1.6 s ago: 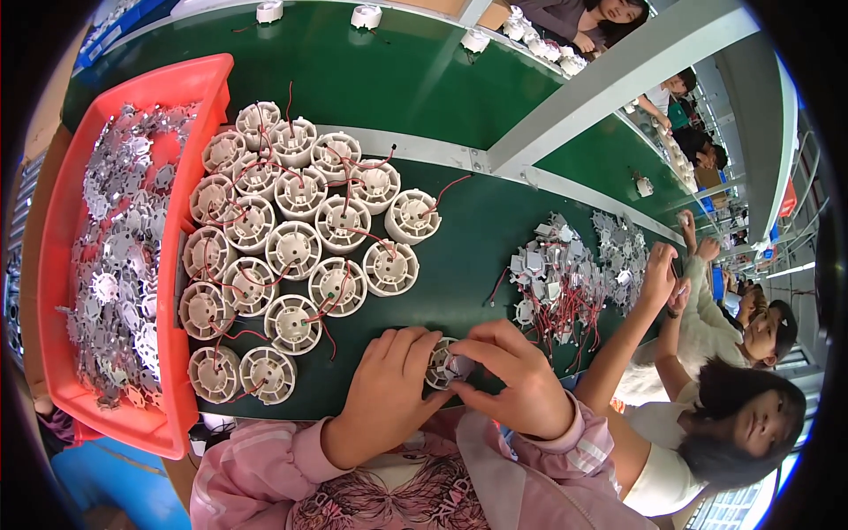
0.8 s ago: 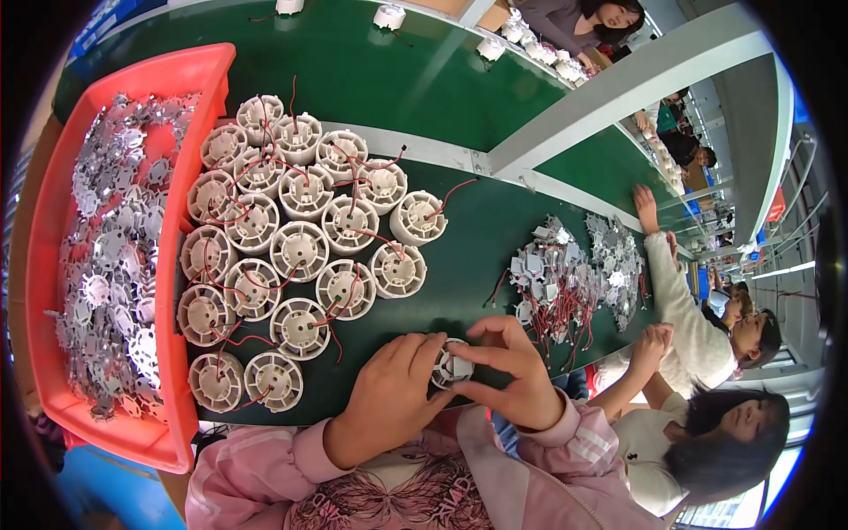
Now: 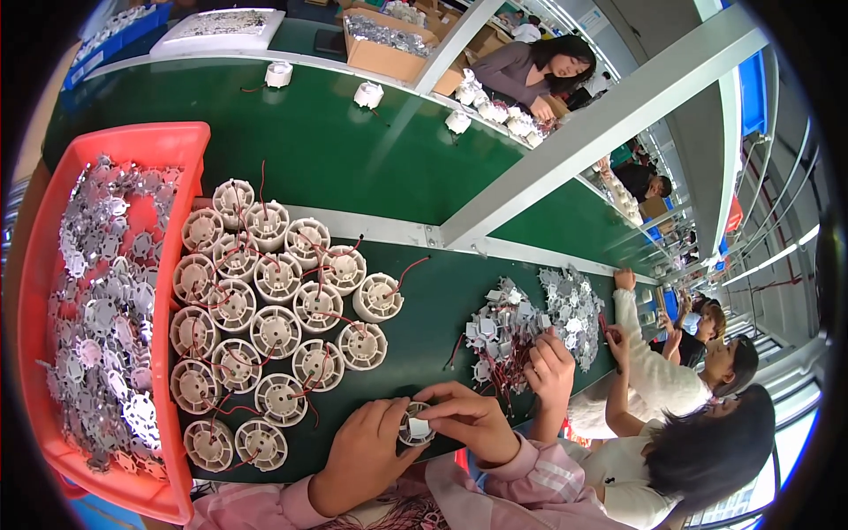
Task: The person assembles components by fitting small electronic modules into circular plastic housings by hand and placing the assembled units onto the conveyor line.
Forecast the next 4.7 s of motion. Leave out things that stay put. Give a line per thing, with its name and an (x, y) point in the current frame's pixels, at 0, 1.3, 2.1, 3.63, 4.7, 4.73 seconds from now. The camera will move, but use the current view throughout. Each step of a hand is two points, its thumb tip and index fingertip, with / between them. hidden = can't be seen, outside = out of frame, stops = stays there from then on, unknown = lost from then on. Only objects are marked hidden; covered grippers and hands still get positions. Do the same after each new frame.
white round plastic housing: (415, 424) (407, 416) (483, 468) (456, 465) stops
square module with red wires: (419, 427) (407, 413) (496, 464) (468, 466) (487, 474) (487, 477)
left hand: (424, 445)/(408, 402) (413, 432)/(405, 397) (384, 465)/(391, 506) (456, 464)/(458, 445) (436, 491)/(439, 447) (441, 484)/(439, 437)
right hand: (430, 431)/(417, 408) (406, 407)/(395, 385) (456, 500)/(465, 446) (490, 466)/(422, 420) (438, 491)/(473, 441) (439, 492)/(472, 444)

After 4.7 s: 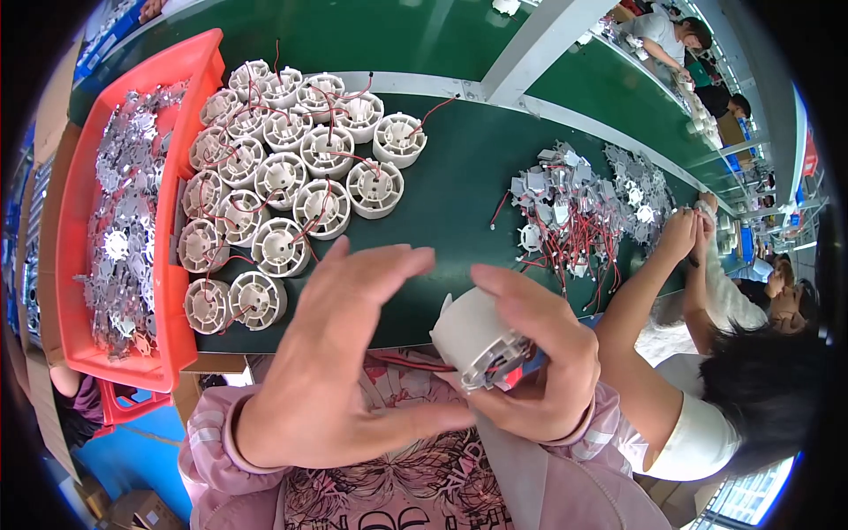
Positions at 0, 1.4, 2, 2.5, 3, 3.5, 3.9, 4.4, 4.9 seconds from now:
white round plastic housing: (480, 338) (445, 32) (521, 53) (584, 80) stops
white round plastic housing: outside outside outside (294, 21) (385, 368) (426, 353) (456, 366) (435, 281) (452, 274)
left hand: (442, 365)/(438, 285) (422, 299)/(432, 270) (400, 303)/(401, 274) (393, 275)/(402, 245) (325, 399)/(404, 300) (362, 325)/(393, 288) (398, 346)/(433, 327) (367, 302)/(380, 286) (413, 325)/(429, 300)
right hand: (446, 381)/(485, 304) (440, 59)/(451, 35) outside (302, 25)/outside (419, 421)/(354, 406) (416, 407)/(453, 391) (423, 404)/(438, 306) (433, 313)/(428, 253) (530, 199)/(543, 179)

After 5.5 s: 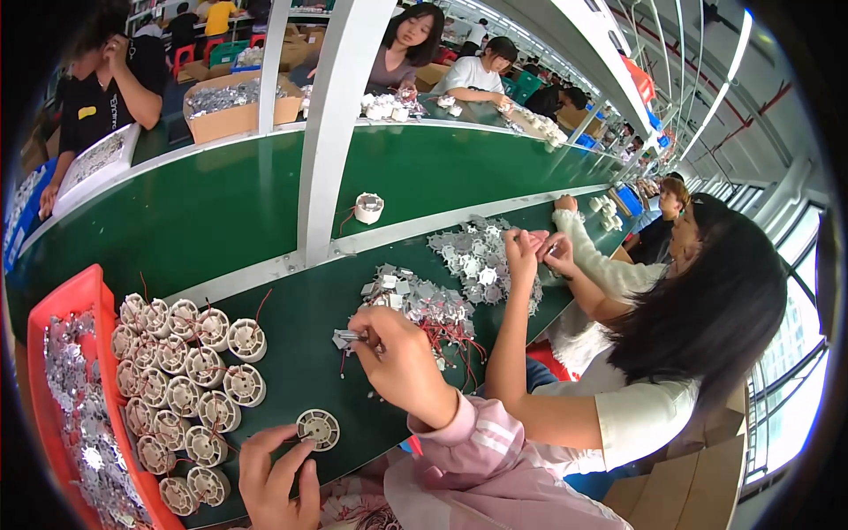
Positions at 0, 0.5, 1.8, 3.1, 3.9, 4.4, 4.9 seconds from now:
square module with red wires: (346, 339) (329, 494) (328, 439) (333, 432) stops
left hand: (299, 464)/(295, 435) (310, 500)/(315, 498) (337, 462)/(302, 416) (342, 456)/(306, 415) stops
right hand: (357, 348)/(351, 330) (331, 498)/(301, 465) (340, 454)/(311, 425) (348, 449)/(319, 419) (346, 447)/(321, 419) (345, 452)/(316, 421) (345, 436)/(331, 400)

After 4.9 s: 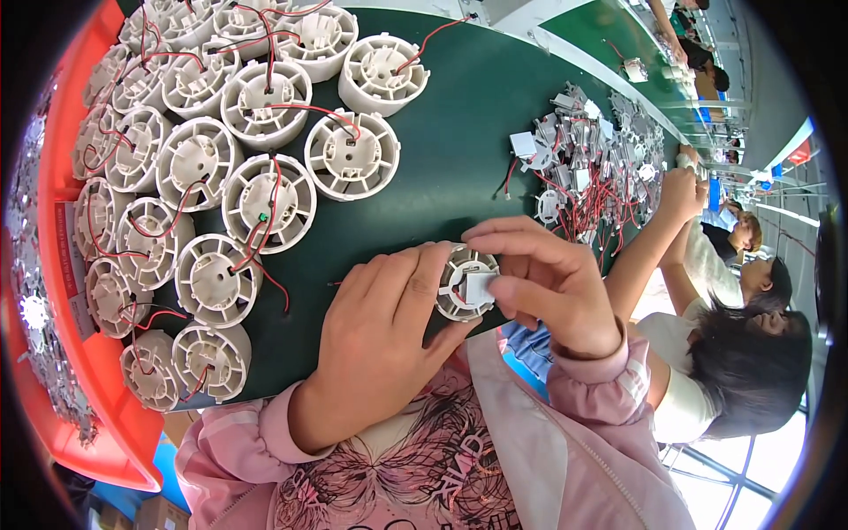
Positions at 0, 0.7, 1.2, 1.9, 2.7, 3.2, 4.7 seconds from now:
white round plastic housing: (465, 282) (466, 282) (464, 286) (506, 384) (489, 364) (475, 350) outside
square module with red wires: (480, 288) (471, 280) (477, 302) (568, 407) (533, 426) (520, 404) hidden
left hand: (456, 317)/(444, 241) (451, 318)/(448, 241) (451, 318)/(439, 247) (388, 504)/(425, 510) (516, 448)/(514, 367) (509, 424)/(494, 354) unknown
right hand: (492, 297)/(487, 230) (457, 291)/(451, 237) (467, 288)/(448, 236) (504, 474)/(498, 374) (516, 480)/(584, 346) (571, 422)/(436, 302) outside

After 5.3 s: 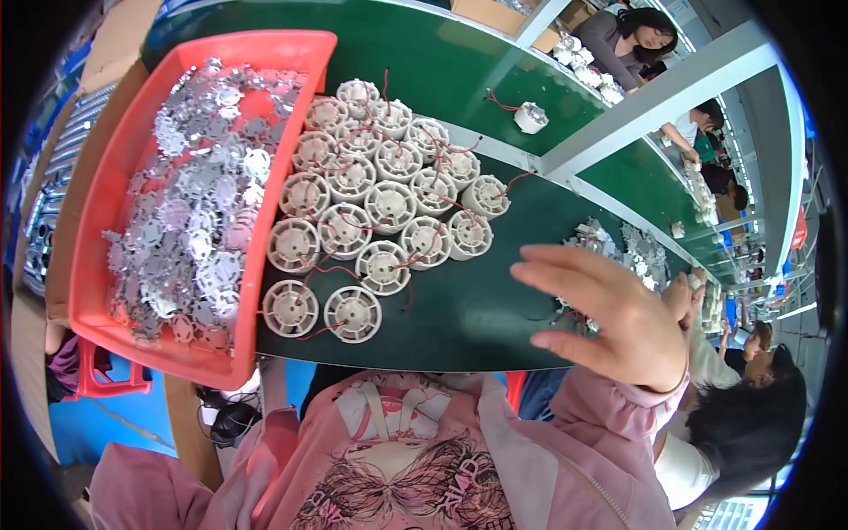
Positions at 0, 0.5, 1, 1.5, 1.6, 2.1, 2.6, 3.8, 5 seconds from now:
white round plastic housing: (352, 314) (354, 320) (485, 321) stops
square module with red wires: (555, 255) (555, 255) (555, 255) (547, 266) (551, 268) (539, 279) (531, 290) (537, 374) (503, 354)
right hand: (539, 342)/(521, 274) (367, 349)/(353, 321) (490, 344)/(495, 314) (555, 272)/(551, 251) (555, 277)/(552, 259) (538, 291)/(540, 266) (531, 296)/(528, 278) (523, 400)/(538, 348) (506, 372)/(502, 332)

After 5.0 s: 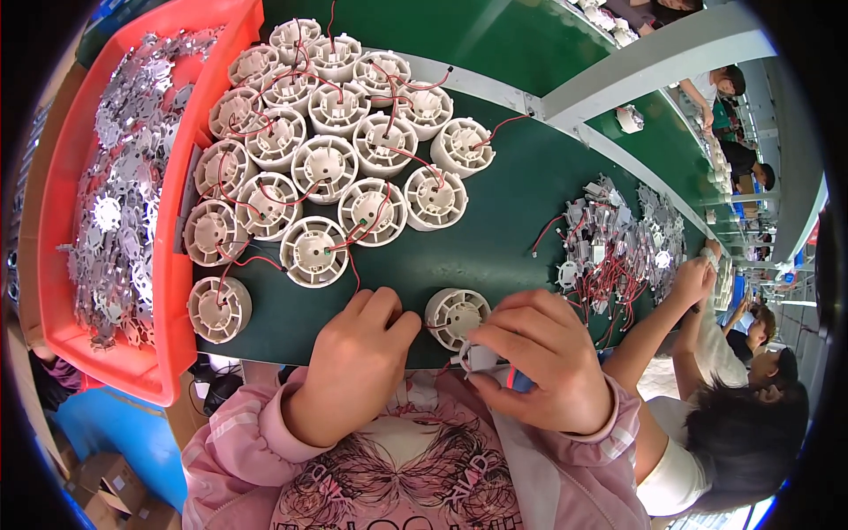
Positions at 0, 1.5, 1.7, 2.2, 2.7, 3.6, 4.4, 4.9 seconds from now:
white round plastic housing: (457, 318) (461, 328) (462, 325) (467, 328) (469, 326) (471, 334) (482, 347) (500, 408)
square module with red wires: (478, 358) (471, 337) (473, 332) (479, 332) (478, 332) (482, 352) (497, 360) (541, 405)
left hand: (401, 333)/(409, 323) (448, 362)/(459, 293) (453, 360)/(456, 294) (454, 363)/(459, 296) (458, 362)/(461, 298) (454, 367)/(456, 298) (449, 357)/(451, 338) (439, 405)/(412, 413)
right hand: (486, 374)/(478, 331) (475, 357)/(476, 315) (480, 355)/(474, 310) (486, 356)/(475, 310) (481, 358)/(475, 312) (480, 341)/(467, 300) (458, 390)/(472, 299) (473, 450)/(489, 355)

